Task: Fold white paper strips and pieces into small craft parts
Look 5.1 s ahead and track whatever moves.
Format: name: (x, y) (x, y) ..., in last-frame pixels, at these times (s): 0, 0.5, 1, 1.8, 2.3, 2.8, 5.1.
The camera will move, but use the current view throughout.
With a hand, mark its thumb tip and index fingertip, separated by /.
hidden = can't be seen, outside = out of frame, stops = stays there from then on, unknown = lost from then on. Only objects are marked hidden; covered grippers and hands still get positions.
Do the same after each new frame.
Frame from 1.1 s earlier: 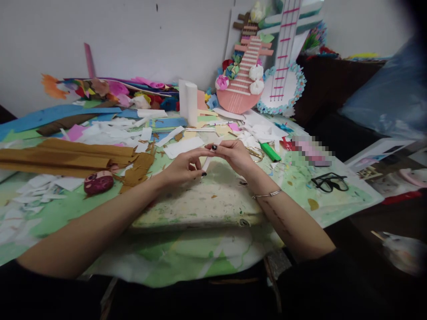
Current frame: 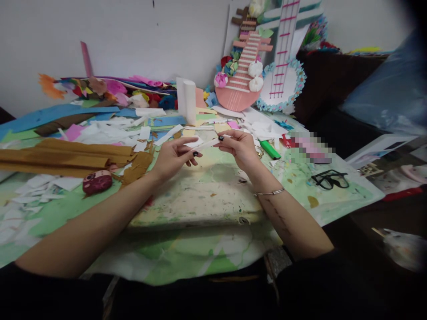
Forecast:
narrow folded white paper strip: (206, 145) (203, 154) (202, 160) (203, 160) (203, 160) (204, 160) (200, 126)
left hand: (199, 153)/(200, 142) (191, 157)/(192, 152) (188, 160)/(186, 161) (192, 165)/(194, 169) (204, 177)/(201, 161) (203, 177)/(197, 163) (187, 129)/(189, 133)
right hand: (220, 138)/(219, 135) (217, 154)/(215, 150) (218, 159)/(213, 159) (216, 162)/(213, 166) (210, 173)/(205, 160) (212, 172)/(212, 161) (214, 129)/(210, 130)

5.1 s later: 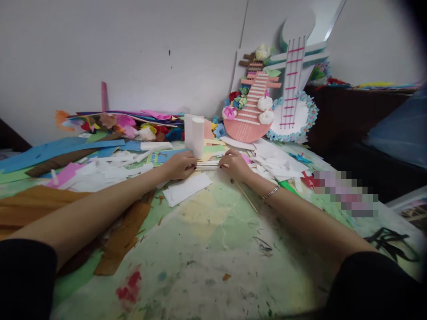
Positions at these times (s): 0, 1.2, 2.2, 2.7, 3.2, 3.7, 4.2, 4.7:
white rectangular paper piece: (188, 188) (188, 188) (187, 190) (190, 193) (201, 209) (203, 220) (207, 224) (206, 228)
left hand: (193, 166)/(195, 169) (194, 163)/(191, 165) (195, 182)/(189, 175) (200, 189)/(191, 184) (192, 211)/(189, 197) (201, 235)/(207, 227) (199, 244)/(205, 244) (202, 247)/(205, 248)

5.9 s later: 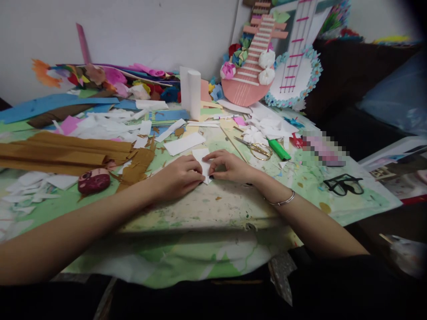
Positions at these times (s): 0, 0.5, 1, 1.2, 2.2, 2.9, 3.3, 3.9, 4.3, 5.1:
left hand: (202, 180)/(205, 182) (200, 192)/(205, 180) (200, 195)/(205, 182) stops

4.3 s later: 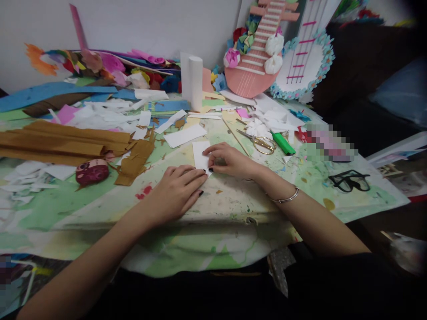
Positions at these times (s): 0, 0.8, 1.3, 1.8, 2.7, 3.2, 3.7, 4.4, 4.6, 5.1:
left hand: (200, 190)/(208, 179) (200, 191)/(209, 177) (200, 190)/(208, 177) (199, 190)/(207, 177) (199, 190)/(206, 179) (200, 191)/(207, 178) (206, 197)/(209, 177) stops
right hand: (212, 168)/(212, 169) (213, 168)/(212, 170) (213, 168)/(212, 170) (212, 168)/(205, 170) (213, 169)/(205, 173) (213, 169)/(206, 172) (212, 169)/(206, 172) (212, 167)/(209, 162) (216, 164)/(212, 160) (203, 150)/(198, 139)

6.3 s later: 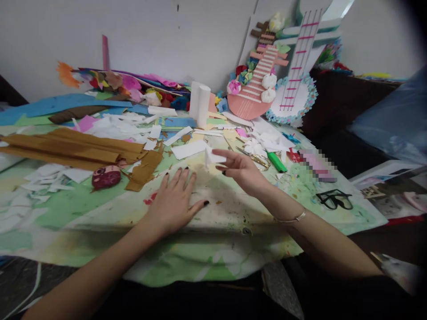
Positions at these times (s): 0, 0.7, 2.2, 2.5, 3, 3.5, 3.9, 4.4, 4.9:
white rectangular paper piece: (213, 156) (209, 164) (214, 185) stops
left hand: (204, 200)/(196, 176) (228, 251)/(242, 235) (208, 197)/(210, 198) (208, 198)/(209, 200) (210, 197)/(210, 198) (209, 198)/(210, 199) (208, 197)/(209, 198) (210, 198)/(213, 200) (204, 214)/(214, 204)
right hand: (224, 174)/(211, 153) (210, 168)/(213, 176) (226, 196)/(215, 203) (224, 197)/(215, 195) (220, 198)/(215, 189) (223, 197)/(217, 190) (222, 196)/(217, 188) (224, 200)/(220, 198) (225, 200)/(221, 202)

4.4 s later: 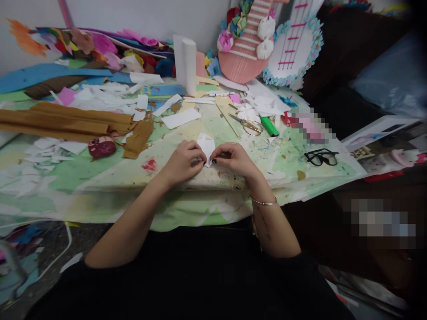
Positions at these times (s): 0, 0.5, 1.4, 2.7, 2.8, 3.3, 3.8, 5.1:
left hand: (202, 161)/(206, 163) (197, 173)/(206, 166) (197, 175)/(207, 169) (197, 175)/(210, 167) (197, 175)/(210, 168) (196, 175)/(211, 166) (196, 176)/(210, 166) (203, 160)/(202, 162)
right hand: (215, 161)/(212, 161) (216, 162)/(212, 164) (213, 161)/(208, 153) (214, 159)/(209, 154) (215, 158)/(211, 154) (217, 158)/(213, 156) (219, 160)/(211, 164) (217, 169)/(207, 170)

